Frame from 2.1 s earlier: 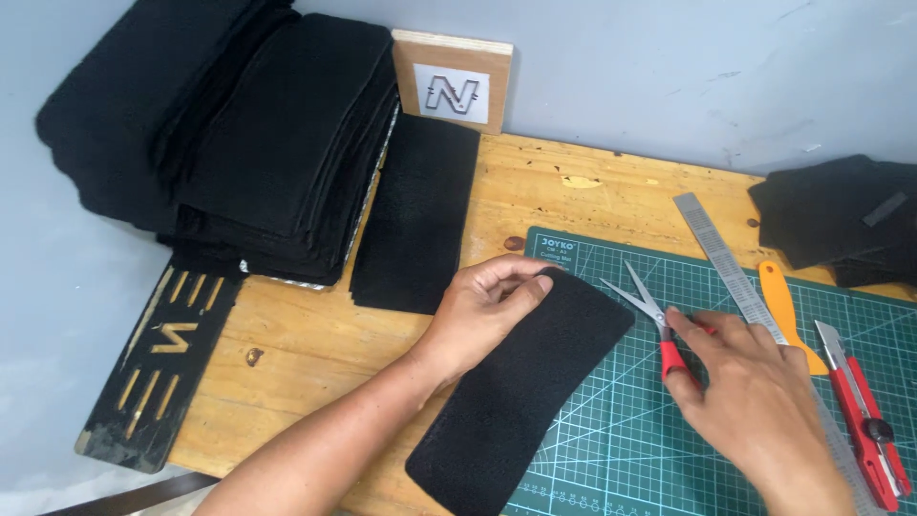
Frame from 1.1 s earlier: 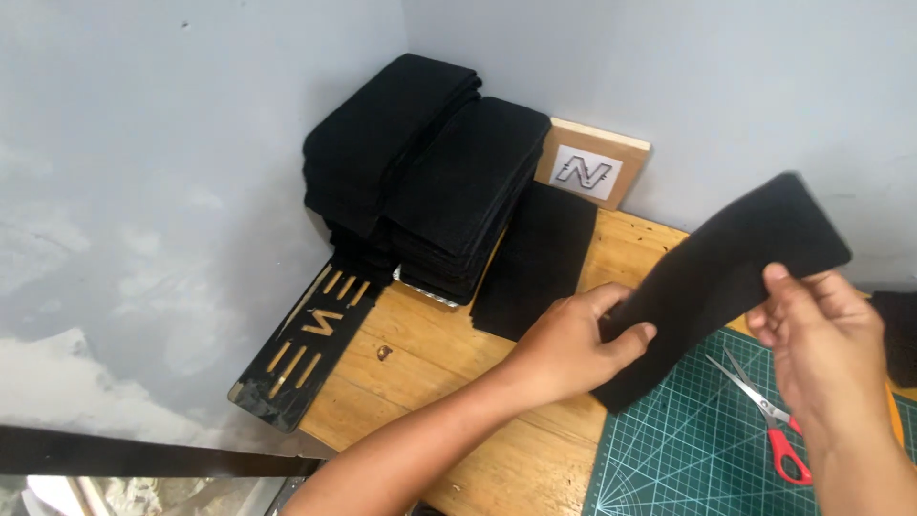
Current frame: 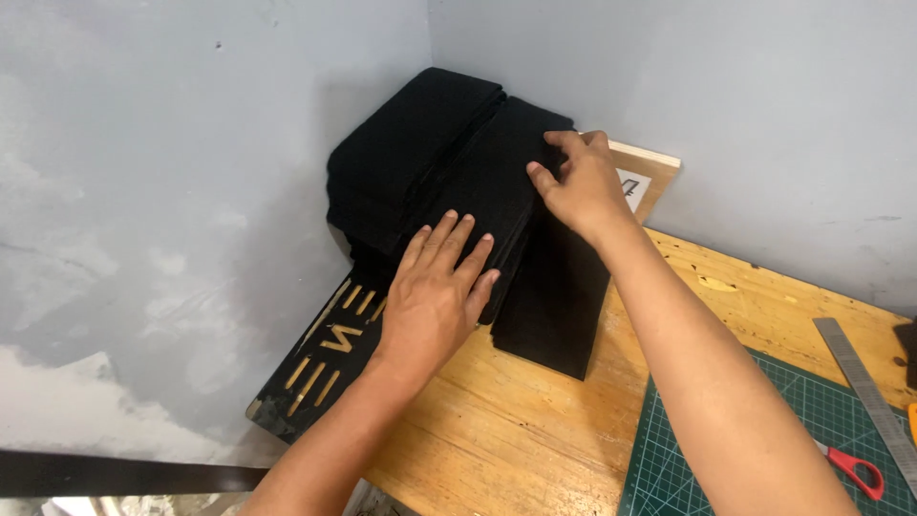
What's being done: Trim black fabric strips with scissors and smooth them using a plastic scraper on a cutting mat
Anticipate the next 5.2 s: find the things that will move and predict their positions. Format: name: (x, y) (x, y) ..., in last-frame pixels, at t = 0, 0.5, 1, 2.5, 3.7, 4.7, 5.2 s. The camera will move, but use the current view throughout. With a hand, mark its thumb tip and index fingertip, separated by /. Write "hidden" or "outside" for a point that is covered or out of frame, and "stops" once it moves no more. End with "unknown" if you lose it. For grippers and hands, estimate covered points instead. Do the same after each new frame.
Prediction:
black fabric strip: (494, 186) (498, 188) (504, 192) (504, 192) (502, 189) (545, 188) (772, 425)
left hand: (497, 269)/(491, 239) (510, 278)/(511, 244) (555, 371)/(562, 351) (555, 372)/(559, 348) (452, 275)/(450, 243) (494, 284)/(481, 248) (601, 406)/(603, 345)
right hand: (533, 168)/(547, 139) (578, 333)/(575, 320) (593, 388)/(589, 356) (585, 382)/(584, 369) (519, 299)/(525, 260) (628, 219)/(611, 222) outside

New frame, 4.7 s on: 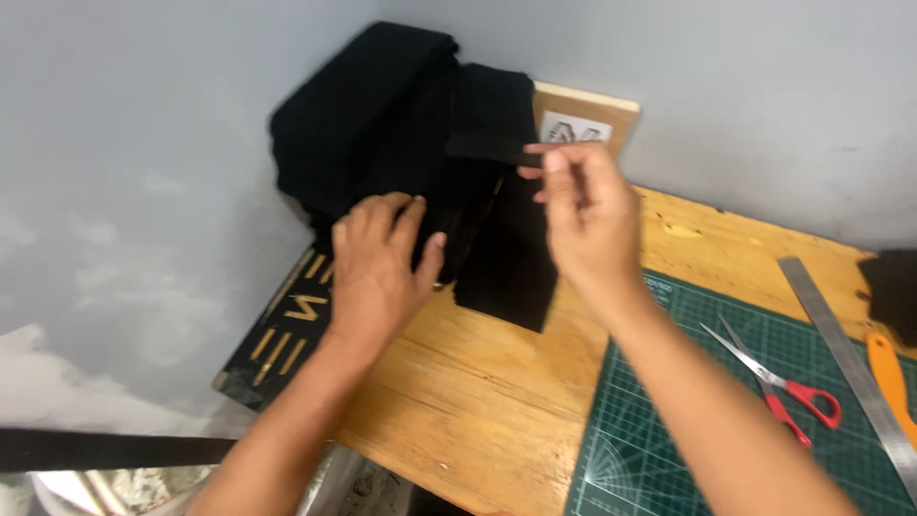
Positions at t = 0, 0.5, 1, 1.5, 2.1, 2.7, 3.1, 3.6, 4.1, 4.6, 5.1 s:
black fabric strip: (484, 136) (715, 358) (660, 309) (651, 302) (672, 367) (672, 356) (662, 387) (664, 399) (664, 392) (662, 391) (654, 420)
orange plastic scraper: (890, 380) (890, 380) (890, 380) (912, 389) outside (689, 431) (753, 441) (687, 508) (667, 459) (651, 451) (674, 351)
left hand: (439, 238)/(422, 202) (543, 349)/(543, 289) (607, 350)/(627, 332) (603, 359)/(619, 327) (587, 415)/(593, 375) (579, 397)/(589, 363) (577, 445)/(597, 399) outside/(637, 489) outside/(623, 495) outside/(636, 490) outside/(623, 486)
right hand: (554, 156)/(540, 161) (736, 451)/(727, 444) (857, 389)/(859, 380) (883, 364)/(911, 375) outside (685, 457)/(661, 440) (739, 455)/(729, 441) outside/(677, 508) outside/(647, 459) outside/(626, 452) (666, 375)/(651, 346)

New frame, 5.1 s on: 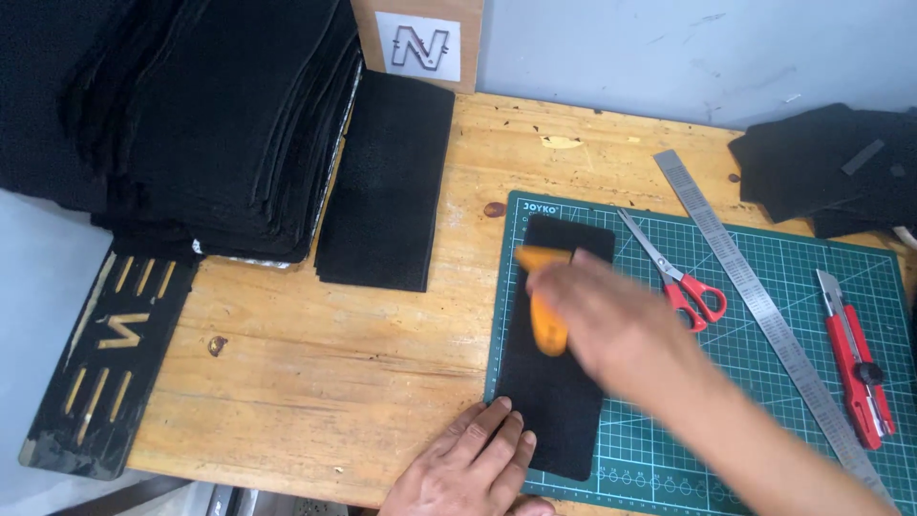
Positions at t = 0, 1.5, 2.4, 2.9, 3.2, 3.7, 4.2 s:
black fabric strip: (552, 358) (555, 339) (554, 354) (551, 344) stops
red-handled scissors: (669, 272) (669, 272) (669, 272) (669, 272) (678, 296) (683, 265) (683, 265)
orange plastic scraper: (546, 297) (579, 376) (553, 293) (586, 363) (650, 201) (571, 433) (580, 328)
right hand: (554, 312)/(534, 286) (573, 391)/(563, 374) (550, 307)/(546, 310) (584, 377)/(599, 393) (647, 210)/(650, 202) (573, 494)/(561, 410) (611, 349)/(573, 310)

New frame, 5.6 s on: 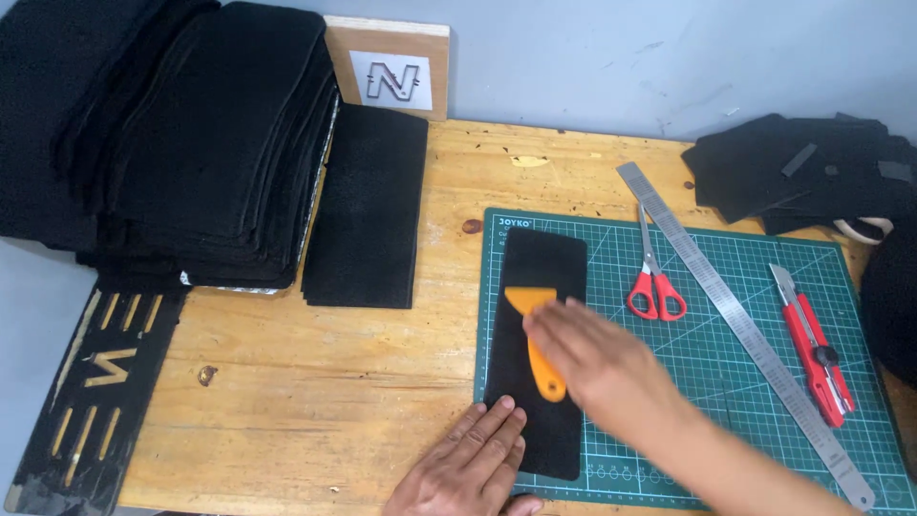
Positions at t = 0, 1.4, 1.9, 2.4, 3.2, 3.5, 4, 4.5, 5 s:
black fabric strip: (527, 355) (528, 354) (531, 356) (561, 369) (571, 403) (572, 407) (607, 462) (538, 367) (544, 366)
orange plastic scraper: (537, 341) (549, 341) (556, 357) (619, 373) (632, 413) (623, 410) (613, 438) (585, 316) (549, 405)
left hand: (546, 500)/(520, 441) (546, 503)/(519, 440) (545, 508)/(518, 440) outside/(575, 477) outside/(575, 444) outside/(575, 456) (527, 487)/(545, 440) (554, 496)/(531, 416) (551, 513)/(524, 415)
right hand: (563, 359)/(522, 329) (569, 355)/(540, 324) (575, 365)/(535, 345) (611, 374)/(596, 376) (626, 421)/(602, 412) (612, 410)/(591, 405) (593, 447)/(641, 443) (564, 320)/(559, 290) (574, 424)/(538, 384)

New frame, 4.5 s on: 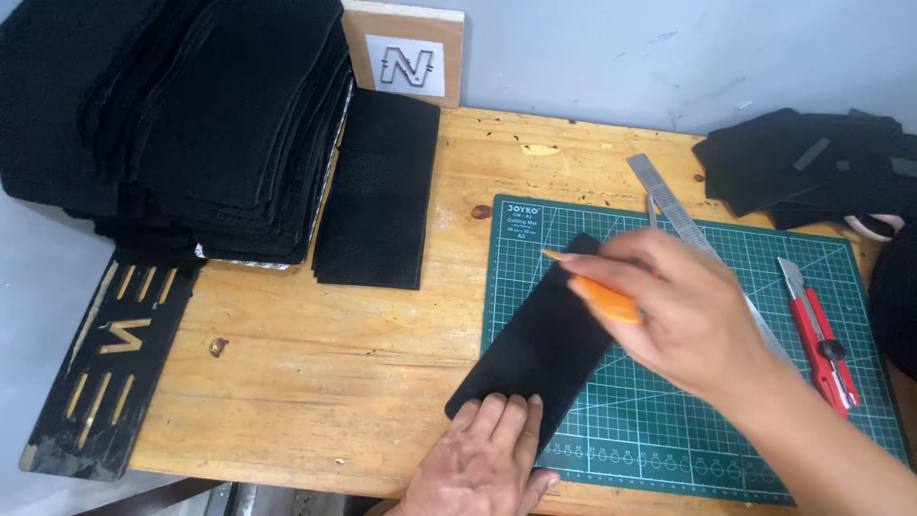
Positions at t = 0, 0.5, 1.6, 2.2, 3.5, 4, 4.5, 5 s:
black fabric strip: (545, 348) (551, 348) (556, 324) (540, 358) (537, 339) stops
orange plastic scraper: (595, 290) (555, 384) (532, 374) (561, 289) (593, 384) (595, 341) (609, 264) (577, 258)
left hand: (558, 474)/(537, 397) (555, 490)/(530, 396) (554, 493)/(534, 400) (553, 492)/(529, 395) (560, 481)/(530, 385) stops
right hand: (574, 294)/(569, 264) (579, 404)/(545, 363) (554, 378)/(516, 354) (585, 305)/(549, 280) (597, 402)/(586, 360) (613, 361)/(582, 325) (620, 276)/(599, 240) (598, 263)/(552, 227)

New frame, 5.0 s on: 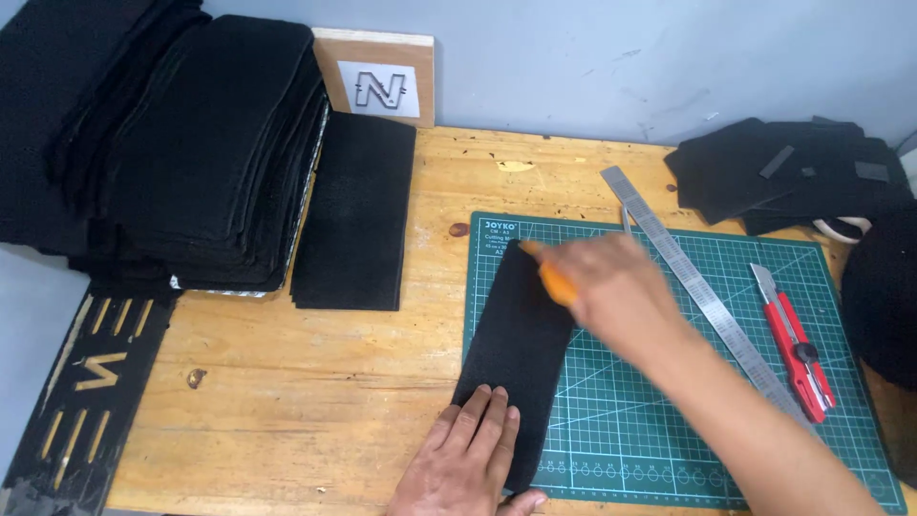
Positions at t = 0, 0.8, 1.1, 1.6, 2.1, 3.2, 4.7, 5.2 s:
black fabric strip: (516, 361) (495, 338) (488, 341) (521, 375) (547, 405) (541, 406) (540, 396) (540, 395)
orange plastic scraper: (552, 274) (589, 262) (581, 304) (634, 184) (484, 343) (442, 300) (492, 196) (571, 207)
left hand: (545, 495)/(514, 409) (464, 436)/(470, 381) (457, 440)/(463, 387) outside/(510, 429) (525, 503)/(550, 469) (520, 499)/(546, 469) (516, 492)/(544, 470) (519, 490)/(545, 471)
right hand: (572, 278)/(525, 245) (587, 273)/(585, 272) (578, 316)/(581, 327) (625, 186)/(626, 222) (483, 357)/(490, 360) (434, 313)/(420, 310) (503, 203)/(490, 192) (558, 212)/(563, 207)

